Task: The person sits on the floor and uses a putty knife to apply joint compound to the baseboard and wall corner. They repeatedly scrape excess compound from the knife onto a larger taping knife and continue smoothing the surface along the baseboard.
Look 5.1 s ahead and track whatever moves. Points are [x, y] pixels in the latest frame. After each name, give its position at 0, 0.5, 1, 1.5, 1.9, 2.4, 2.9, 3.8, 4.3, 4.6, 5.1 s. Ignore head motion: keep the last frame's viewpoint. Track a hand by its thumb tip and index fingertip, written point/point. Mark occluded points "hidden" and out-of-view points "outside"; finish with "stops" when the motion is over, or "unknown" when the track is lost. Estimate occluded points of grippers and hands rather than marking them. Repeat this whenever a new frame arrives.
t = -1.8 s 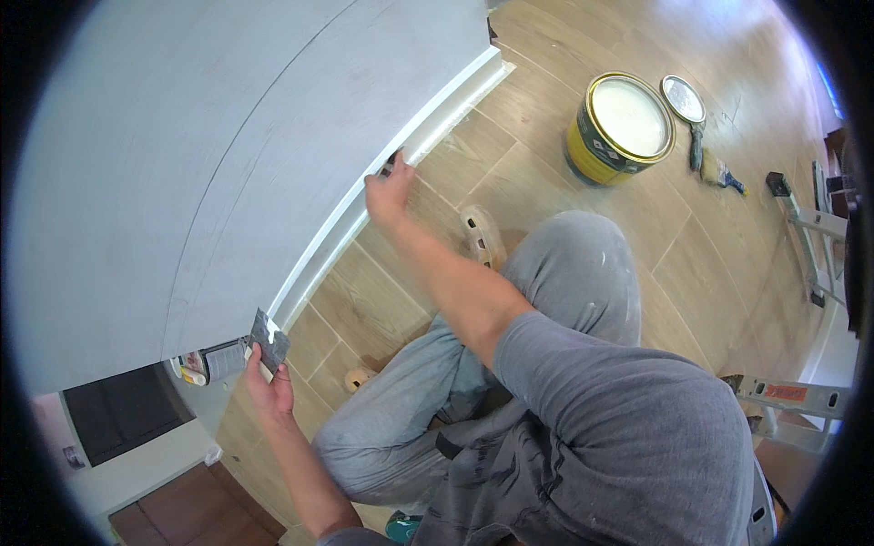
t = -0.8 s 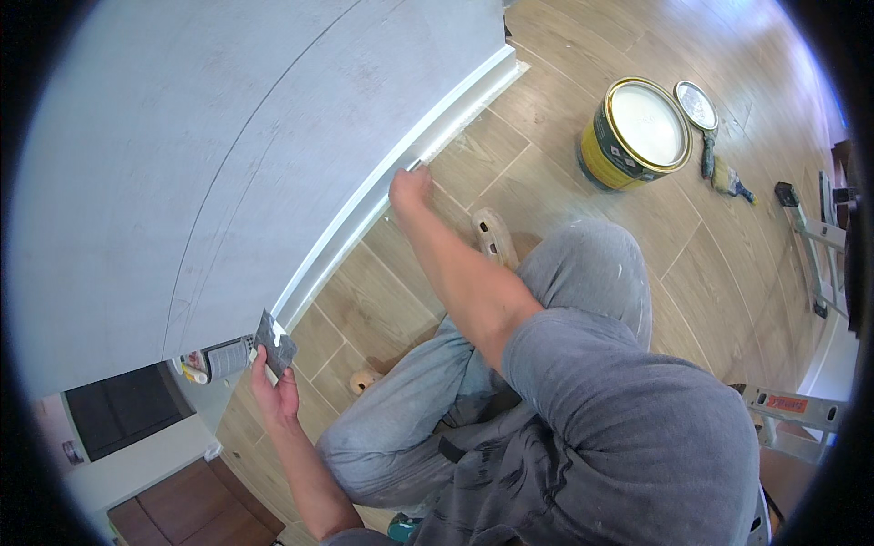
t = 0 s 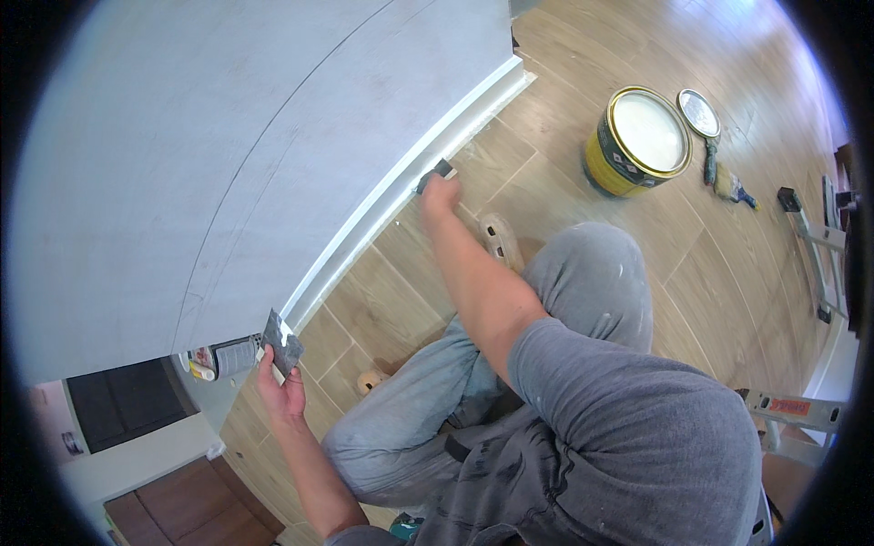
wide metal scraper with a blob of white compound: [281, 343] [279, 344] [276, 344] [279, 345] [275, 345] [277, 344] [278, 343] [302, 387] [313, 409] [275, 396] [261, 373]
small metal putty scraper with taped grip: [436, 176] [418, 174] [416, 199] [415, 190] [379, 205] [427, 188] [421, 174] [339, 390] [310, 359] [336, 283] [417, 218]
left hand: [266, 348]/[271, 340] [263, 349]/[268, 341] [261, 351]/[265, 344] [264, 349]/[268, 341] [260, 350]/[265, 341] [259, 351]/[263, 342] [262, 347]/[265, 339] [280, 400]/[283, 373] [286, 415]/[287, 373] [252, 403]/[254, 374] [241, 388]/[244, 372]
right hand: [434, 174]/[438, 169] [410, 180]/[420, 165] [415, 203]/[423, 191] [409, 189]/[418, 185] [367, 216]/[387, 196] [428, 187]/[432, 183] [419, 168]/[419, 161] [370, 377]/[287, 387] [356, 355]/[312, 394] [363, 276]/[322, 299] [423, 212]/[419, 206]

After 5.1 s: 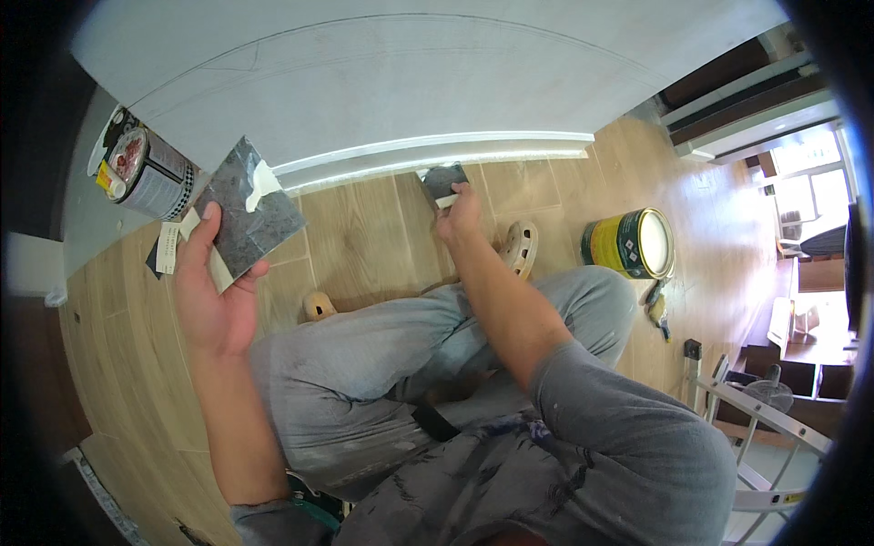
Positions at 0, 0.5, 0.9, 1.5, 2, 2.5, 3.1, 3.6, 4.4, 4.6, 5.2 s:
small metal putty scraper with taped grip: [444, 184] [440, 171] [436, 152] [421, 177] [428, 162] [401, 177] [414, 163] [398, 179] [394, 155] [401, 184] [396, 167]
left hand: [205, 213]/[218, 197] [203, 210]/[217, 192] [210, 198]/[221, 189] [227, 196]/[235, 190] stops
right hand: [455, 183]/[452, 177] [449, 166]/[448, 163] [423, 147]/[440, 142] [419, 178]/[422, 175] [422, 160]/[430, 161] [397, 179]/[414, 170] [403, 159]/[409, 163] [394, 178]/[411, 171] [387, 166]/[410, 151] [397, 183]/[407, 177] [387, 162]/[390, 165]

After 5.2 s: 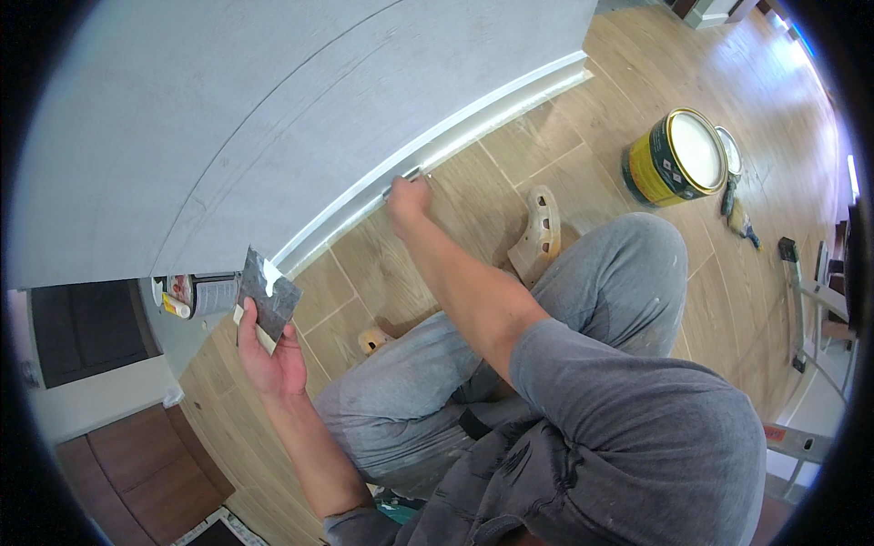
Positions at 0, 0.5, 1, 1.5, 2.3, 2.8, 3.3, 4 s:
small metal putty scraper with taped grip: [406, 179] [382, 195] [441, 168] [407, 170] [406, 183] [366, 201] [415, 181] [283, 192]
right hand: [394, 180]/[400, 178] [381, 200]/[399, 182] [437, 165]/[440, 165] [401, 182]/[419, 154] [400, 186]/[407, 181] [358, 211]/[379, 192] [407, 183]/[416, 175] [312, 220]/[277, 149]

